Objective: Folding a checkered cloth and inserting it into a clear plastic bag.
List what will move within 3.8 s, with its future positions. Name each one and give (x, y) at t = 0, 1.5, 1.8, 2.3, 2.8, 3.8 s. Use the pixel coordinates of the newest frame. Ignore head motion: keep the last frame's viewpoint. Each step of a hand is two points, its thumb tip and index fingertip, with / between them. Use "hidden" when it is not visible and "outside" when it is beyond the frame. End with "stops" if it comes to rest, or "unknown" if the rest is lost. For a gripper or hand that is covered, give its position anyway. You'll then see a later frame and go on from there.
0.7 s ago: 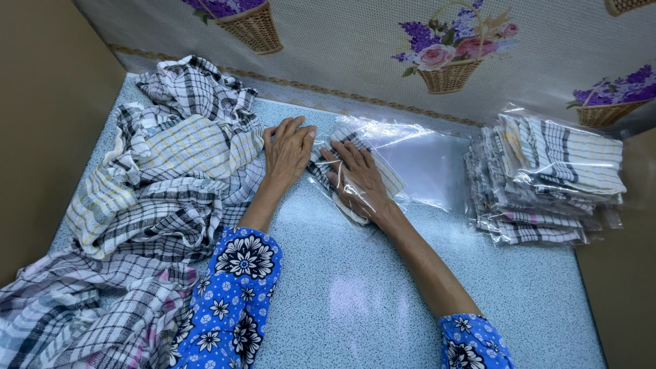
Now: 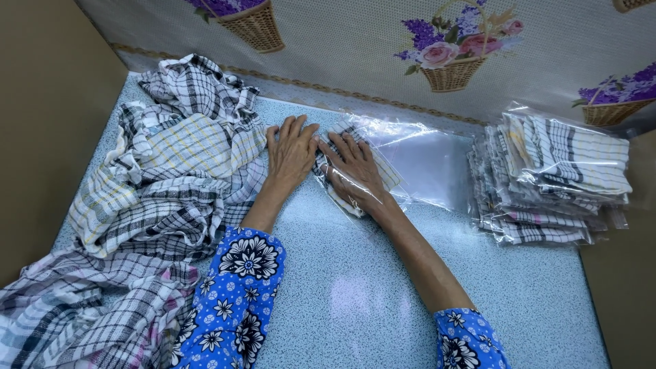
folded checkered cloth in clear plastic bag: (357, 172) (356, 173) (354, 181) (345, 189) (533, 160) (615, 142)
left hand: (316, 136)/(316, 127) (325, 144)/(321, 131) (331, 149)/(328, 135) (333, 148)/(327, 136) (325, 133)/(323, 132) (325, 139)/(322, 132)
right hand: (321, 167)/(318, 143) (411, 186)/(395, 181) (406, 161)/(401, 159) (372, 184)/(360, 164) (529, 140)/(539, 128) (655, 159)/outside

